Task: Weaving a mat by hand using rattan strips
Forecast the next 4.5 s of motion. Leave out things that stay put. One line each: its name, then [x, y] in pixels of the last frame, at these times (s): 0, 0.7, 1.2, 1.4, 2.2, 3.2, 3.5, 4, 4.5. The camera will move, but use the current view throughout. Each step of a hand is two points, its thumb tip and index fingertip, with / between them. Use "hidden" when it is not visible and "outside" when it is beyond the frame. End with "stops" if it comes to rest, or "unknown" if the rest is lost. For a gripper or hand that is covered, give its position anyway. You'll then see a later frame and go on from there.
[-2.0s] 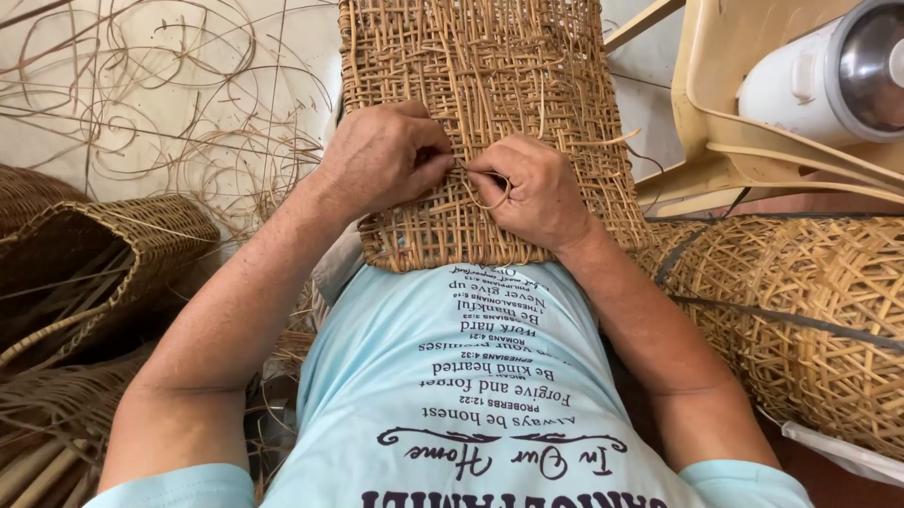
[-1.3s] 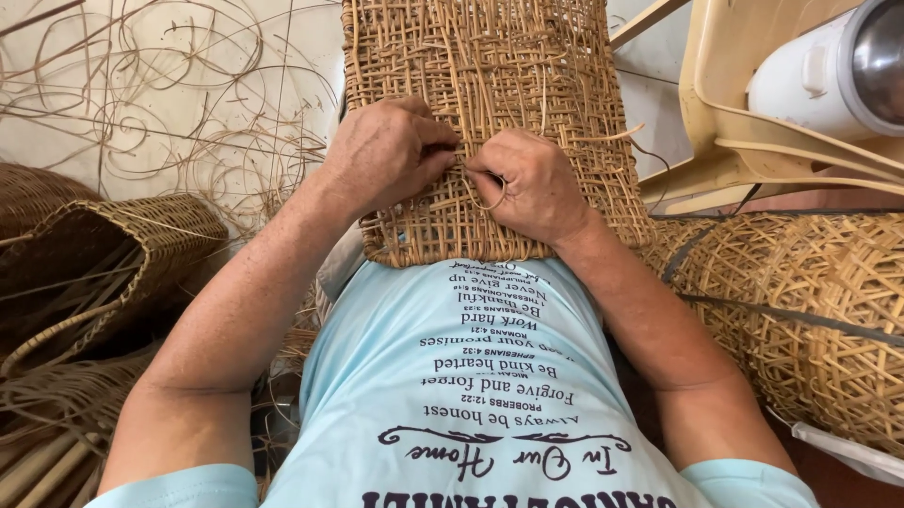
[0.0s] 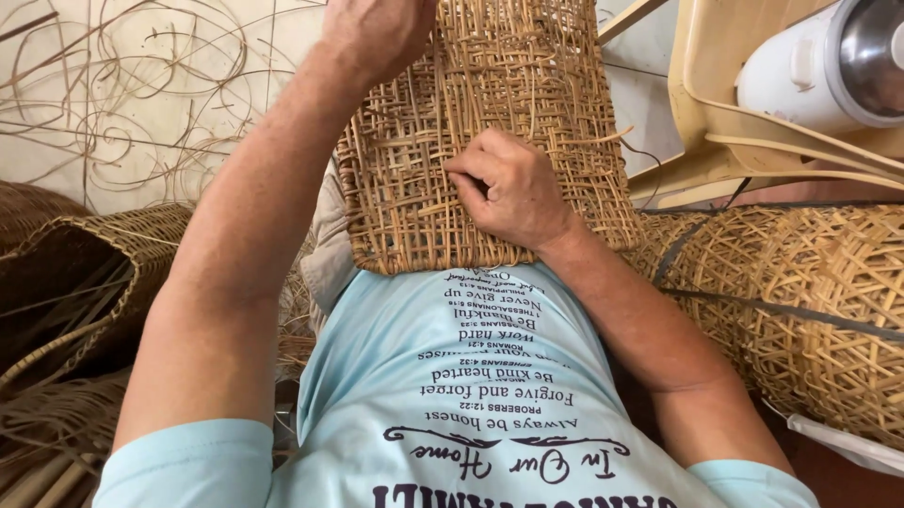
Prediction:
square woven rattan mat: [475, 99] [463, 95] [463, 95] [463, 95] [453, 101] [455, 97] [457, 94] [462, 97] [464, 101]
short thin rattan strip: [439, 85] [440, 61] [438, 45] [437, 47] [465, 117] [447, 124] [446, 120] [441, 112] [443, 103]
right hand: [459, 171]/[452, 171] [478, 131]/[458, 113] [446, 55]/[435, 35] [441, 56]/[433, 37] [454, 98]/[453, 95] [442, 118]/[442, 121] [450, 116]/[444, 125] [448, 114]/[444, 126] [447, 113]/[434, 107]

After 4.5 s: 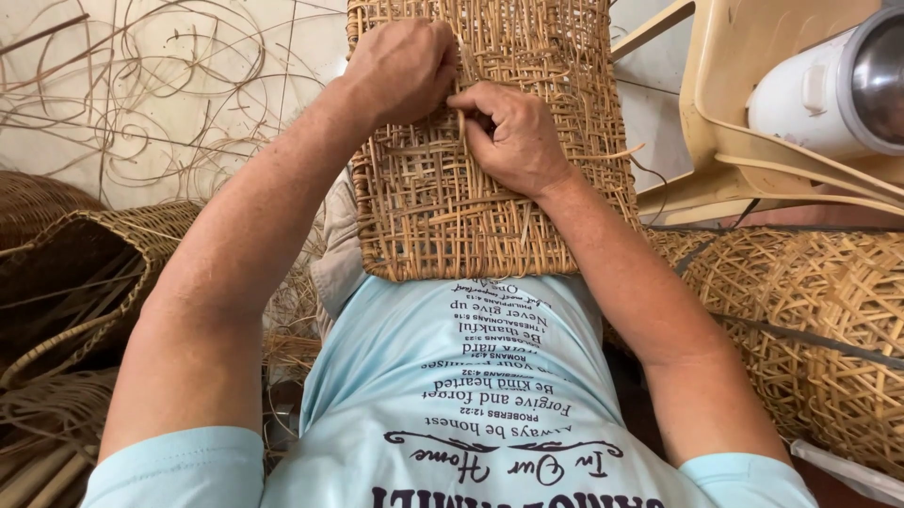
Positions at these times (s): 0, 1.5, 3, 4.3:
square woven rattan mat: [480, 104] [500, 126] [511, 76] [437, 117]
left hand: [447, 52]/[434, 65] [386, 194]/[413, 164] outside [297, 17]/[303, 6]
right hand: [463, 116]/[451, 110] [644, 215]/[656, 147] [705, 152]/[687, 165] [592, 120]/[590, 131]

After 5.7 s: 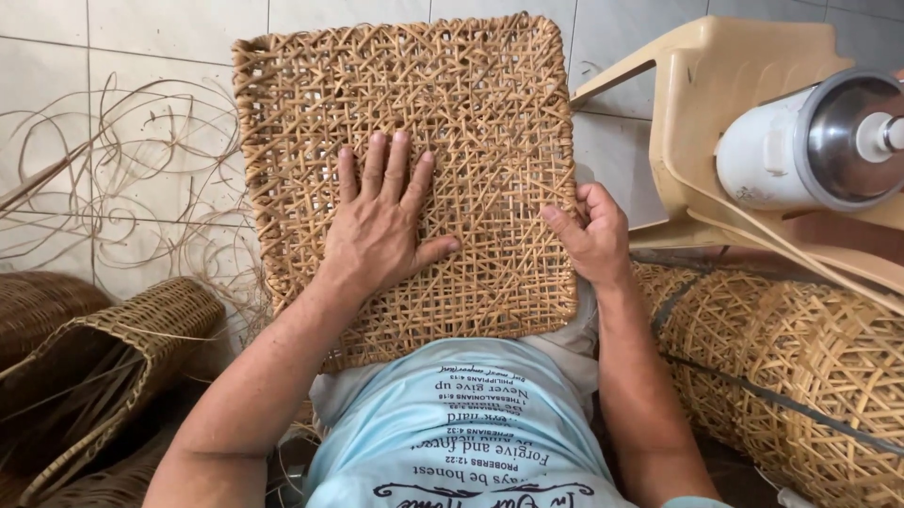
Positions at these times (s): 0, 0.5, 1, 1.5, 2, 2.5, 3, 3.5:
square woven rattan mat: [412, 186] [406, 180] [397, 179] [394, 179] [401, 186] [426, 187] [427, 238] outside
long thin rattan strip: hidden hidden hidden [565, 201] [565, 199] [561, 202] [596, 294] outside
left hand: [458, 240]/[424, 158] [455, 241]/[416, 156] [453, 242]/[413, 153] [450, 241]/[407, 154] [464, 224]/[466, 132] [546, 209]/[545, 145] [678, 305]/[585, 220] outside
right hand: [536, 209]/[559, 209] [571, 185]/[560, 199] [568, 199]/[559, 195] [579, 212]/[567, 206] [575, 214]/[560, 197] [575, 219]/[562, 203] [610, 296]/[595, 279] outside

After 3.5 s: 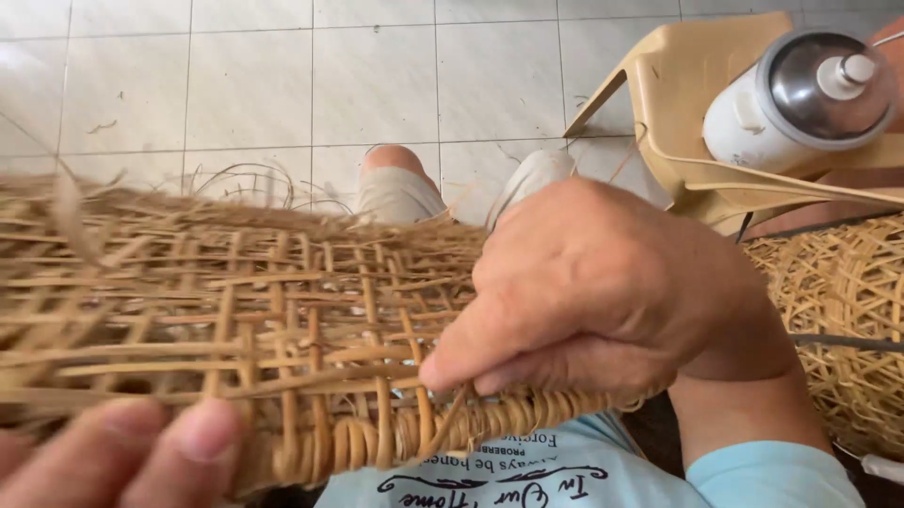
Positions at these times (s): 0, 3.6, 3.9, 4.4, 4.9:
square woven rattan mat: [240, 325] [270, 189] [311, 169] [292, 152] [292, 152]
long thin rattan strip: [446, 421] [475, 171] [556, 165] [608, 179] [530, 142]
left hand: [217, 440]/[167, 426] [347, 85]/[307, 25] [427, 119]/[413, 78] [449, 131]/[484, 59] [611, 291]/[611, 282]
right hand: [479, 403]/[442, 392] [631, 184]/[623, 189] [732, 230]/[719, 222] [709, 258]/[700, 247] [633, 289]/[629, 278]

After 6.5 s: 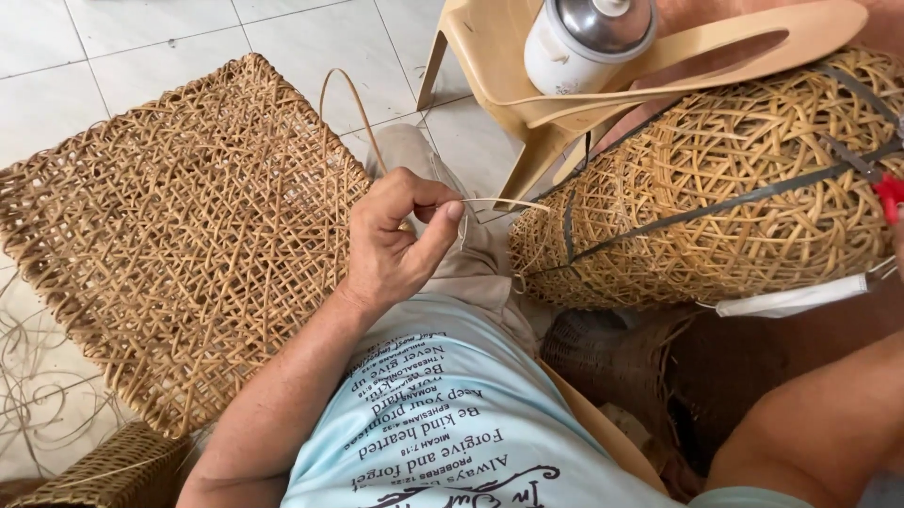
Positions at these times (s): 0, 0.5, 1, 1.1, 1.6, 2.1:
long thin rattan strip: [364, 120] [368, 124] [353, 127] [350, 128] [369, 176] [433, 204]
red-handled scissors: [884, 179] [882, 203] [475, 261] [467, 258] [460, 249] [463, 237]
left hand: [459, 202]/[461, 198] [466, 207]/[465, 203] [443, 211]/[444, 216] [447, 217]/[448, 225] [453, 216]/[454, 226] [452, 209]/[455, 220]

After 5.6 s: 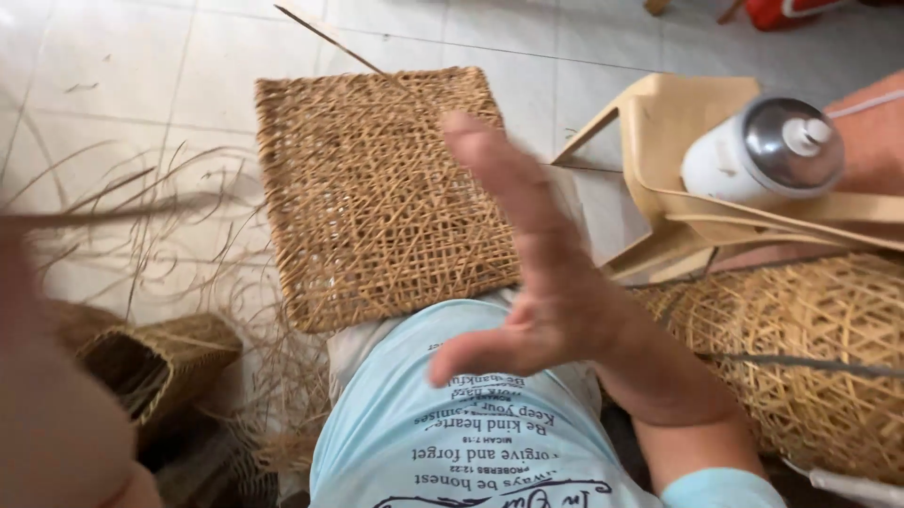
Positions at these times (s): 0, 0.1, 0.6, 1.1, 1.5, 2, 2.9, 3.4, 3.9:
long thin rattan strip: [184, 207] [361, 191] [488, 81] [598, 189] [635, 258] [598, 261] [577, 259] stops
left hand: [105, 202]/[112, 227] [159, 137]/[180, 106] [504, 118]/[541, 98] [576, 231]/[592, 217] [573, 298]/[585, 285] [573, 311]/[587, 292] [572, 313]/[590, 296] [571, 314]/[587, 295] [568, 314]/[582, 296]
right hand: [433, 365]/[473, 163] [434, 334]/[435, 221] [599, 284]/[590, 262] [650, 372]/[627, 355] [783, 349]/[768, 330] [787, 350]/[764, 333] [775, 314]/[765, 303] [765, 315]/[759, 302] [780, 322]/[773, 306]

